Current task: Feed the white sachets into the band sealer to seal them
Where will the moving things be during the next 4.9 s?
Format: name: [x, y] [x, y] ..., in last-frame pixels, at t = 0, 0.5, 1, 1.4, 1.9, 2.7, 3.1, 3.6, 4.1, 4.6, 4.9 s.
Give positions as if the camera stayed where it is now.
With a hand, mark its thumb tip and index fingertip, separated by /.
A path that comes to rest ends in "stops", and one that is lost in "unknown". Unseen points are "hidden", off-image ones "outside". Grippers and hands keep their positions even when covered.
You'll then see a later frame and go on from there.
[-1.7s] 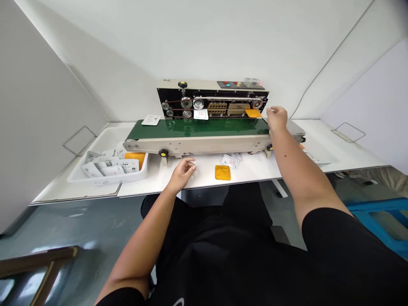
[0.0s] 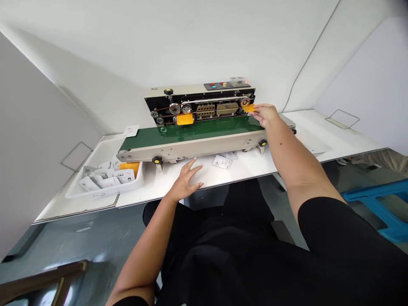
orange sachet: [249, 108] [234, 112] [234, 112] [234, 112] [234, 112] [234, 112] [234, 112] hidden hidden hidden hidden
white sachet: [222, 162] [222, 162] [211, 173] [209, 174] [204, 175] [245, 110] [169, 120] stops
white sachet: hidden hidden hidden hidden hidden [208, 176] [200, 178] [254, 112] [261, 105] [251, 111] [251, 109]
left hand: [203, 183]/[203, 167] [204, 185]/[206, 171] [208, 185]/[206, 166] [205, 181]/[204, 172] [202, 179]/[200, 167] [201, 180]/[206, 171] [194, 175]/[200, 170] [206, 186]/[207, 173] stops
right hand: [254, 100]/[254, 104] [231, 165]/[230, 156] [212, 177]/[209, 164] [213, 186]/[209, 165] [219, 184]/[213, 171] [254, 113]/[252, 110] [208, 176]/[205, 174] [258, 112]/[259, 111] [270, 98]/[267, 99] [259, 111]/[255, 111] [258, 112]/[255, 111]

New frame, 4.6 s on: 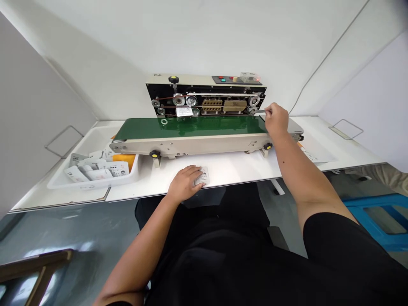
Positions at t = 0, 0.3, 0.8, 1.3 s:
white sachet: [260, 111] [261, 110] [242, 112] [242, 112]
white sachet: [202, 176] [202, 176] [204, 178] [238, 131]
left hand: [204, 184]/[204, 173] [204, 184]/[204, 173] [199, 180]/[204, 176] [195, 176]/[196, 170]
right hand: [267, 113]/[264, 112] [267, 114]/[264, 113] [214, 170]/[208, 160] [238, 133]/[240, 121]

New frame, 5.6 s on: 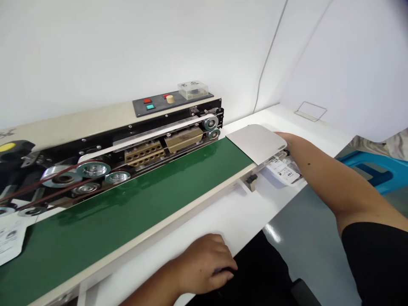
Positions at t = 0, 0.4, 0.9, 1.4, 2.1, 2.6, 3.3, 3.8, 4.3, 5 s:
bunch of white and orange sachets: hidden [269, 125] [287, 116] [297, 110] [275, 150] outside outside outside outside outside
white sachet: hidden hidden hidden hidden hidden hidden hidden hidden outside [210, 229]
left hand: [235, 279]/[239, 277] [234, 279]/[240, 277] [233, 278]/[240, 275] [233, 274]/[240, 274] [225, 279]/[227, 254] outside outside outside outside/[157, 305] outside

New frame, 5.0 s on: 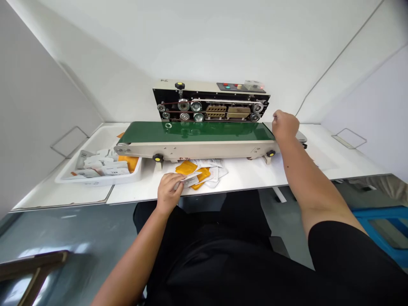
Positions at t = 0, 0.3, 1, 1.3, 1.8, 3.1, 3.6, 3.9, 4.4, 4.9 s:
white sachet: [246, 132] [253, 119] [221, 119] [221, 119] [221, 119] [221, 119] hidden hidden hidden hidden
white sachet: [191, 177] [182, 173] [241, 127] [258, 117] [163, 117] [163, 117] [163, 117] [163, 117] [163, 117] hidden
orange sachet: hidden hidden hidden hidden [192, 174] [232, 132] [260, 117] [265, 117] [245, 116] [245, 116]
white sachet: hidden hidden hidden hidden hidden [187, 200] [187, 200] [187, 200] [197, 193] [272, 119]
left hand: [183, 180]/[186, 178] [177, 178]/[180, 174] [194, 187]/[194, 174] [196, 189]/[198, 173] [195, 188]/[199, 184] [193, 181]/[193, 175] [191, 180]/[191, 179] [191, 180]/[191, 180] [188, 173]/[191, 171] [191, 182]/[190, 165]
right hand: [276, 120]/[273, 118] [251, 126]/[254, 116] [247, 131]/[245, 129] [262, 111]/[264, 118] [214, 172]/[209, 163] [238, 136]/[237, 137] [265, 119]/[266, 119] [269, 119]/[270, 118] [203, 201]/[199, 196] [278, 124]/[279, 122]

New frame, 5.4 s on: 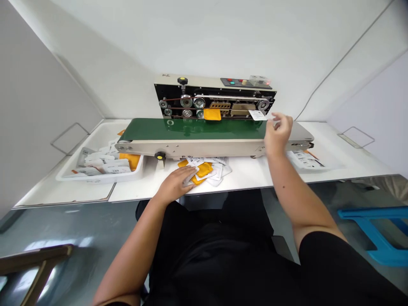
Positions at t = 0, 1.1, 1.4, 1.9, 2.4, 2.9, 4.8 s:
white sachet: hidden [239, 124] [274, 113] [251, 121] stops
right hand: [270, 120]/[270, 115] [242, 127]/[241, 124] [281, 115]/[280, 116] [237, 150]/[233, 145] [211, 179]/[209, 167] [212, 179]/[207, 169] unknown

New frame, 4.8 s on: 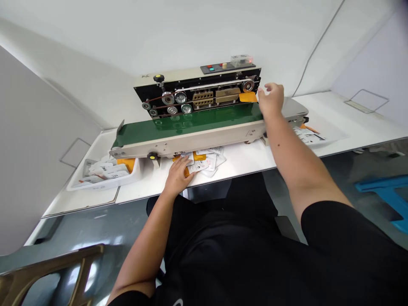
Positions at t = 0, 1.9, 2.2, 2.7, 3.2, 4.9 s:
white sachet: hidden [186, 165] [248, 100] [247, 96] [229, 100] [229, 100]
white sachet: hidden hidden [194, 168] [195, 168] [174, 164] [244, 100]
left hand: [194, 172]/[192, 161] [179, 169]/[183, 169] [196, 179]/[197, 167] [196, 177]/[198, 169] [168, 164]/[169, 161] [196, 179]/[197, 172]

